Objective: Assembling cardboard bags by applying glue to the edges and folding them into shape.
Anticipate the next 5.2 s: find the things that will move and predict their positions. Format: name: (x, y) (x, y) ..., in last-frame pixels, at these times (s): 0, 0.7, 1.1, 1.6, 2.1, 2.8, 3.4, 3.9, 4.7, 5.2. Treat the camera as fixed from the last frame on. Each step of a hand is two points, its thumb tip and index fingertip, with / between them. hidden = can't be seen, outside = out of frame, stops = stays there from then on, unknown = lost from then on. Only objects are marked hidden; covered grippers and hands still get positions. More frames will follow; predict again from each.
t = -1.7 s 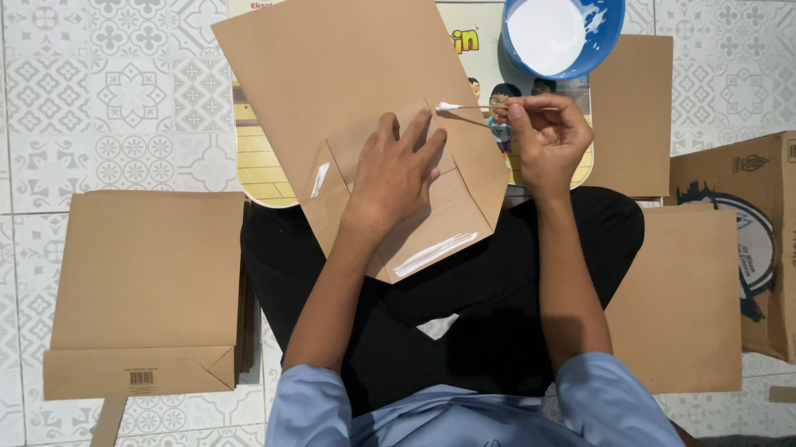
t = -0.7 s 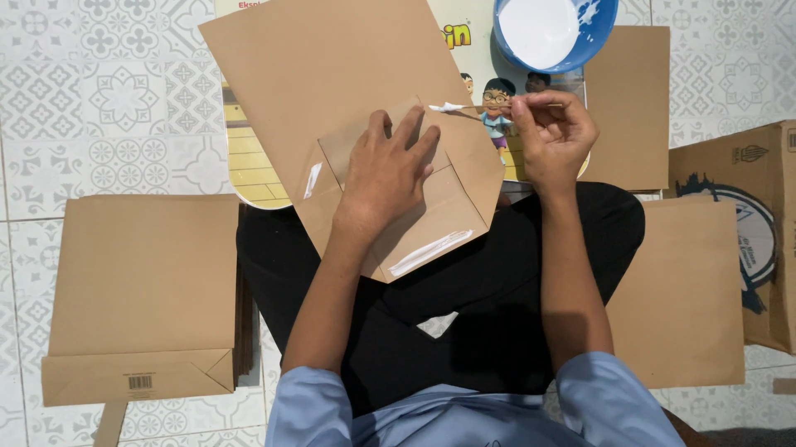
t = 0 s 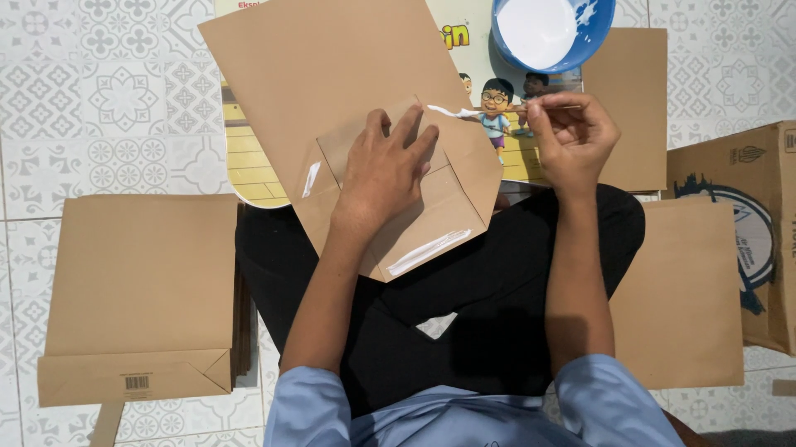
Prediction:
brown paper bag: (352, 117) (347, 116) (346, 116) (346, 115) (335, 94) (329, 61) (323, 55) (318, 52) (320, 57) (318, 59)
thin wooden glue stick: (512, 109) (478, 99) (479, 103) (508, 107) (586, 52) (587, 58) (583, 51) (603, 67) (519, 128) (518, 126)
left hand: (422, 164)/(433, 133) (415, 163)/(428, 130) (416, 162)/(426, 129) (421, 165)/(428, 128) (417, 146)/(416, 102) (450, 142)/(443, 125) (473, 202)/(456, 150) (474, 204)/(460, 151) (478, 208)/(464, 154) (479, 208)/(462, 155)
right hand: (534, 102)/(549, 102) (501, 98)/(517, 94) (506, 100)/(520, 96) (530, 103)/(543, 96) (615, 62)/(631, 61) (597, 62)/(616, 53) (607, 56)/(623, 57) (620, 59)/(639, 56) (544, 127)/(563, 120) (543, 123)/(561, 118)

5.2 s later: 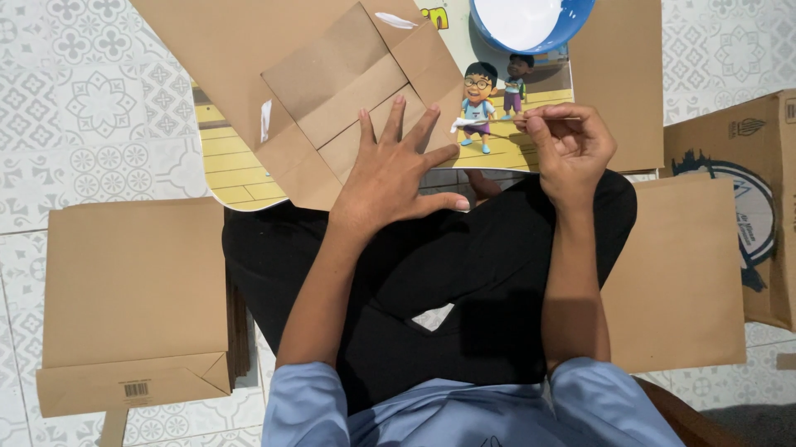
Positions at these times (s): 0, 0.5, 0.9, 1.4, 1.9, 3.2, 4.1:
brown paper bag: (296, 65) (299, 68) (301, 70) (299, 73) (302, 74) (305, 71) (325, 55)
thin wooden glue stick: (507, 120) (510, 111) (514, 102) (505, 128) (508, 117) (565, 44) (559, 21)
left hand: (470, 209)/(452, 153) (435, 181)/(455, 152) (426, 178)/(455, 154) (424, 175)/(454, 152) (425, 177)/(455, 153) (463, 179)/(457, 138) (358, 174)/(343, 160)
right hand: (533, 117)/(552, 110) (536, 108)/(553, 109) (536, 100)/(553, 104) (532, 120)/(553, 122) (531, 111)/(549, 118) (593, 55)/(605, 52) (571, 20)/outside

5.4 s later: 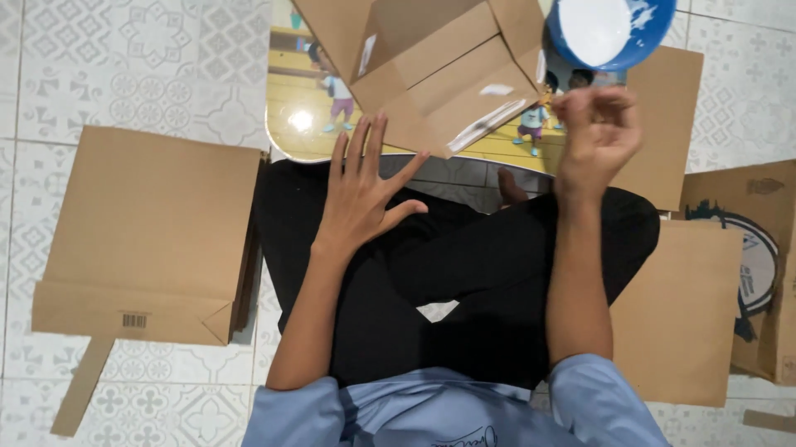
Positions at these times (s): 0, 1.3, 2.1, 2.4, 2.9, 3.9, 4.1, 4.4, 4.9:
thin wooden glue stick: (542, 94) (464, 131) (479, 132) (489, 132) (460, 126) (466, 127) (477, 124) (484, 127) (462, 123)
right hand: (572, 98)/(596, 96) (480, 123)/(498, 114) (497, 125)/(515, 116) (505, 124)/(522, 114) (480, 115)/(499, 110) (482, 120)/(499, 108) (490, 118)/(507, 106) (497, 119)/(514, 107) (480, 118)/(497, 109)

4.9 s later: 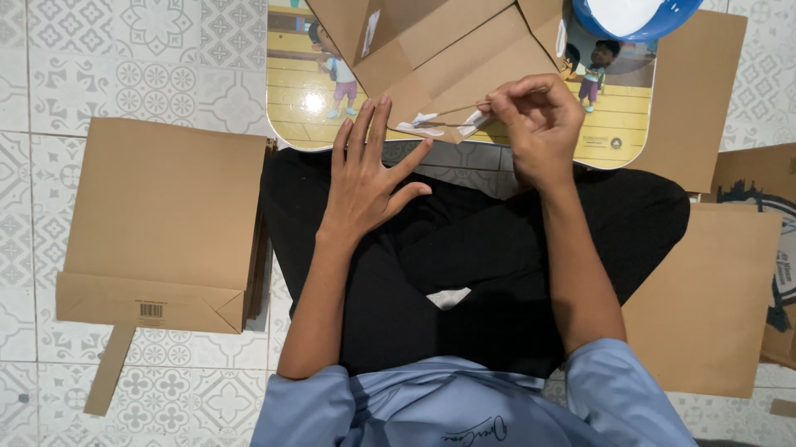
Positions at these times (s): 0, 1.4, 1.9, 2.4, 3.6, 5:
brown paper bag: (432, 22) (434, 15) outside outside (384, 3) outside
thin wooden glue stick: (473, 107) (692, 20) (615, 20) stops
left hand: (434, 185)/(432, 134) (429, 186)/(426, 138) (318, 98)/(294, 64) (340, 91)/(331, 69) (330, 80)/(312, 39) (410, 63)/(445, 38)
right hand: (493, 101)/(512, 92) (716, 32)/(730, 39) outside (367, 14)/outside (402, 92)/(397, 85) (475, 19)/(465, 33)

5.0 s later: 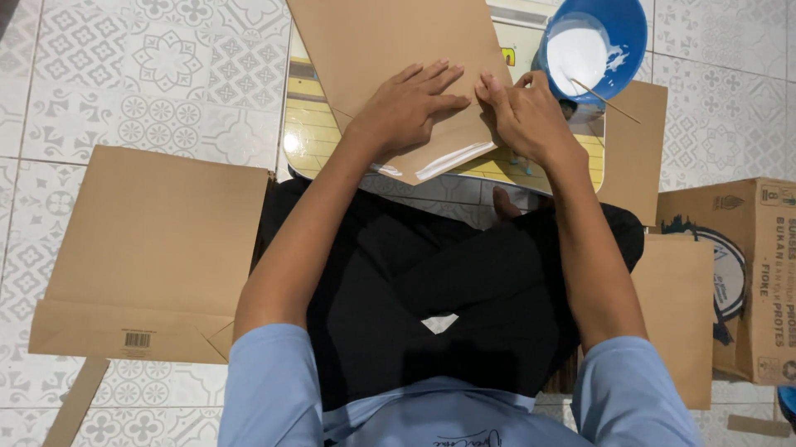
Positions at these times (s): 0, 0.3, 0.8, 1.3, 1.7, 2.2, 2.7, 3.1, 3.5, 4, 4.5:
brown paper bag: (400, 60) (400, 58) (399, 58) (408, 53) (410, 57) (413, 62) (410, 58) (410, 60) (411, 63) (414, 59) (422, 54)
left hand: (433, 116)/(465, 99) (429, 141)/(424, 82) (397, 166)/(376, 77) (370, 132)/(364, 65) (368, 128)/(376, 92) (374, 113)/(378, 92) (365, 150)/(378, 128) (373, 140)/(381, 131) (371, 141)/(380, 123) stops
right hand: (493, 85)/(482, 96) (465, 171)/(478, 89) (466, 144)/(482, 78) (473, 107)/(484, 75) (382, 180)/(369, 158) (377, 170)/(374, 136) (379, 170)/(376, 138) (382, 168)/(382, 132) (386, 180)/(381, 151) (386, 166)/(385, 138) (389, 174)/(379, 156)

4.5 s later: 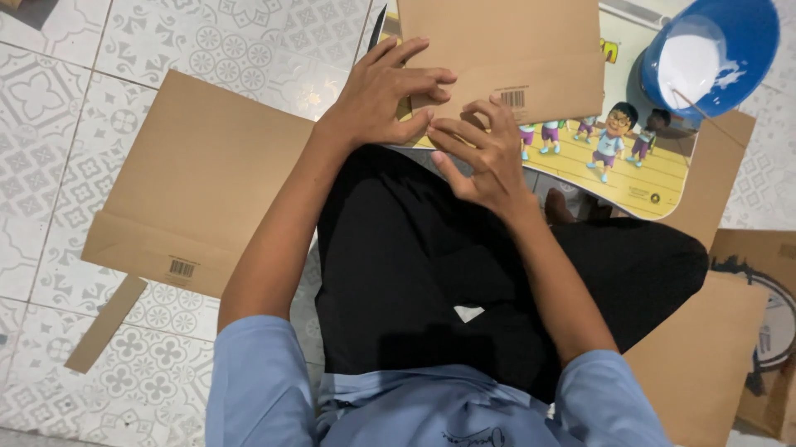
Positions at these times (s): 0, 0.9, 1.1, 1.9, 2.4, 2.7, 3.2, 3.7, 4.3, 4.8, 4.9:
brown paper bag: (500, 34) (419, 22) (393, 41) (388, 53) (389, 53) (388, 55) (391, 55) (389, 55) (393, 56) (390, 69) (396, 69)
left hand: (423, 114)/(440, 95) (445, 151)/(457, 121) (464, 161)/(472, 138) (465, 107)/(456, 76) (458, 100)/(455, 72) (463, 107)/(469, 33) (466, 112)/(464, 50) (462, 116)/(470, 40) (463, 128)/(473, 49) (474, 145)/(444, 83) (467, 145)/(449, 89)
right hand: (434, 152)/(428, 131) (481, 124)/(481, 118) (485, 120)/(491, 112) (472, 148)/(470, 138) (464, 134)/(467, 106) (475, 102)/(472, 70) (492, 61)/(477, 27) (500, 85)/(481, 53) (498, 122)/(484, 90) (502, 83)/(496, 44) (505, 96)/(503, 60)

